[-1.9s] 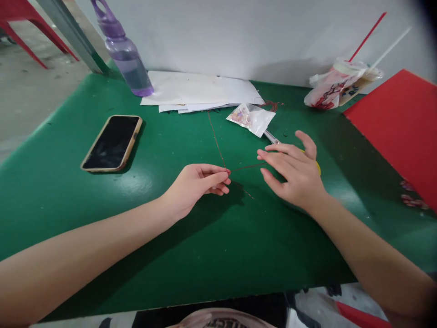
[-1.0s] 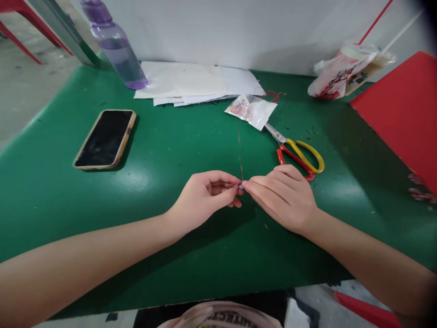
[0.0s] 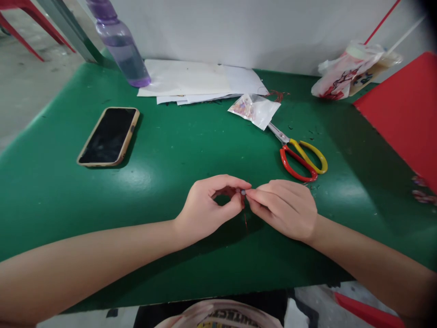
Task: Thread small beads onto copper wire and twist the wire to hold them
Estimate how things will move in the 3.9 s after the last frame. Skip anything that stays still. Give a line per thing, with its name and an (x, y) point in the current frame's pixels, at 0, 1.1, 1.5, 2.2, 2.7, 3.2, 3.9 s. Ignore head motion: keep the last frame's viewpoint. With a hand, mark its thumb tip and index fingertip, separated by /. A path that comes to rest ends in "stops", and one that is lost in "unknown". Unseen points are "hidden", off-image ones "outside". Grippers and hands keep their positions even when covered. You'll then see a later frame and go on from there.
left hand: (242, 194)/(250, 190) (249, 192)/(248, 191) (248, 193)/(247, 192) (245, 190)/(248, 190) (247, 191)/(250, 188) (247, 193)/(251, 192) (249, 198)/(249, 201)
right hand: (250, 200)/(248, 195) (256, 196)/(253, 189) (255, 196)/(250, 188) (257, 195)/(249, 187) (258, 195)/(250, 188) (254, 191)/(251, 192) (252, 194)/(251, 195)

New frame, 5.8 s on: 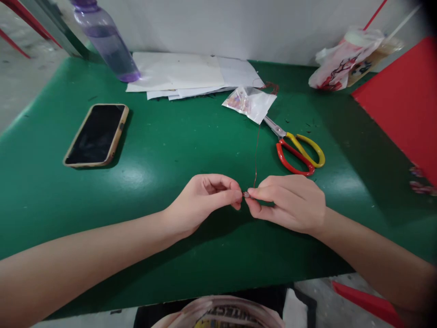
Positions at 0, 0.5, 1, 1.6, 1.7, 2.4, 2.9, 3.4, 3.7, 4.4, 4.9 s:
copper wire with small beads: (247, 194) (248, 196) (247, 202) (246, 205) (246, 205) (246, 208) (247, 208) (248, 207) (248, 207) (244, 203) (246, 203)
left hand: (243, 195)/(242, 197) (244, 207)/(247, 195) (242, 204)/(247, 206) (240, 207)/(245, 208) (240, 207)/(245, 208) (242, 208)/(245, 213) (242, 209)/(246, 213) (241, 203)/(245, 207) (245, 208)/(241, 230) (239, 203)/(233, 228) (240, 202)/(231, 226)
right hand: (250, 196)/(255, 195) (251, 195)/(257, 199) (250, 202)/(254, 205) (249, 204)/(253, 206) (249, 205)/(253, 207) (249, 207)/(254, 210) (251, 207)/(256, 210) (250, 204)/(256, 207) (249, 207)/(254, 208) (248, 207)/(246, 204) (247, 206)/(246, 203)

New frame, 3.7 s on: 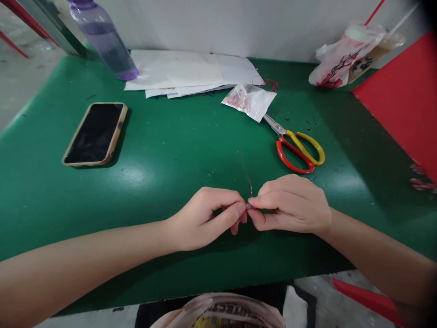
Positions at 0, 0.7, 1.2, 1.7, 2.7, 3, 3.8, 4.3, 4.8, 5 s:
copper wire with small beads: (248, 206) (245, 201) (246, 201) (244, 201) (248, 204) (247, 203) (243, 200) (244, 193) stops
left hand: (245, 206)/(242, 228) (239, 202)/(233, 227) (240, 201)/(231, 225) (239, 201)/(228, 228) (240, 207)/(232, 224) (241, 206)/(232, 225) (238, 205)/(228, 225) (234, 196)/(230, 216) stops
right hand: (249, 205)/(255, 207) (248, 206)/(247, 203) (248, 205)/(246, 202) (246, 206)/(243, 201) (252, 216)/(248, 208) (253, 219)/(252, 210) (248, 212)/(246, 207) (248, 207)/(243, 199) (247, 207)/(244, 195) (246, 204)/(244, 194)

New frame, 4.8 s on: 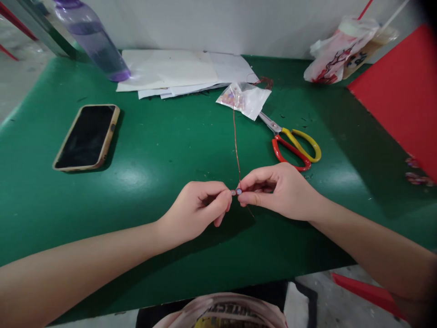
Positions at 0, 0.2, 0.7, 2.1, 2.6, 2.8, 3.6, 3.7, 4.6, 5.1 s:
copper wire with small beads: (239, 191) (239, 191) (238, 190) (235, 186) (234, 184) (234, 186) (234, 189) (233, 189) (228, 182) (236, 190)
left hand: (228, 195)/(224, 218) (228, 194)/(224, 217) (229, 191)/(225, 214) (227, 188)/(230, 211) (226, 186)/(229, 208) (225, 188)/(230, 212) (223, 190)/(230, 213) (222, 190)/(228, 214) (216, 184)/(223, 208) (225, 193)/(233, 212)
right hand: (241, 207)/(238, 195) (241, 205)/(238, 194) (242, 205)/(236, 193) (249, 186)/(242, 182) (251, 185)/(240, 190) (251, 187)/(242, 192) (248, 187)/(245, 194) (249, 187)/(246, 194) (256, 180)/(250, 173) (250, 194)/(245, 198)

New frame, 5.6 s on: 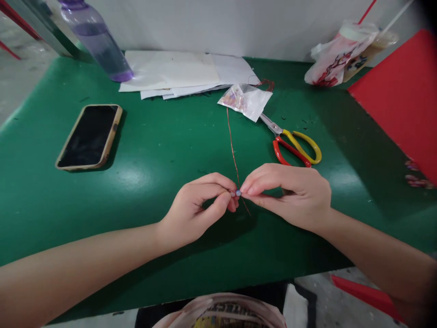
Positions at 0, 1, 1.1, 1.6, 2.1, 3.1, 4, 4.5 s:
copper wire with small beads: (238, 193) (239, 197) (239, 198) (238, 200) (241, 214) (241, 219) (239, 203) (234, 196)
left hand: (228, 195)/(237, 213) (231, 200)/(239, 216) (233, 201)/(238, 218) (233, 202)/(238, 220) (233, 214)/(232, 234) (235, 217)/(233, 236) (231, 203)/(233, 223) (227, 196)/(234, 215)
right hand: (253, 198)/(249, 200) (244, 194)/(242, 182) (244, 200)/(240, 188) (241, 202)/(238, 196) (246, 221)/(240, 213) (243, 222)/(241, 220) (238, 192)/(239, 192) (245, 198)/(245, 209)

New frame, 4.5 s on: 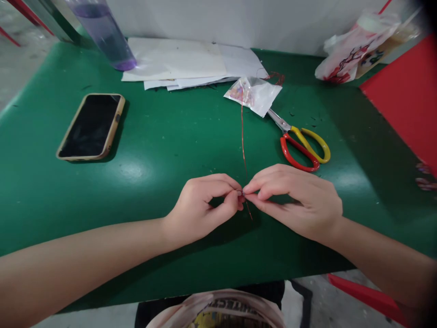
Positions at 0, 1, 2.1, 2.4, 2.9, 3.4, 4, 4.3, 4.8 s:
copper wire with small beads: (243, 193) (242, 196) (247, 197) (247, 195) (249, 195) (246, 190) (250, 190) (249, 186) (246, 189)
left hand: (236, 192)/(242, 213) (239, 197)/(241, 213) (242, 203)/(232, 214) (242, 198)/(237, 216) (244, 199)/(240, 217) (243, 194)/(240, 215) (240, 193)/(235, 218) (239, 189)/(243, 210) (239, 192)/(246, 209)
right hand: (255, 196)/(256, 207) (248, 200)/(250, 200) (253, 206)/(248, 203) (250, 202)/(246, 202) (254, 201)/(248, 200) (251, 194)/(246, 193) (254, 198)/(257, 171) (263, 186)/(264, 187) (257, 191)/(251, 194)

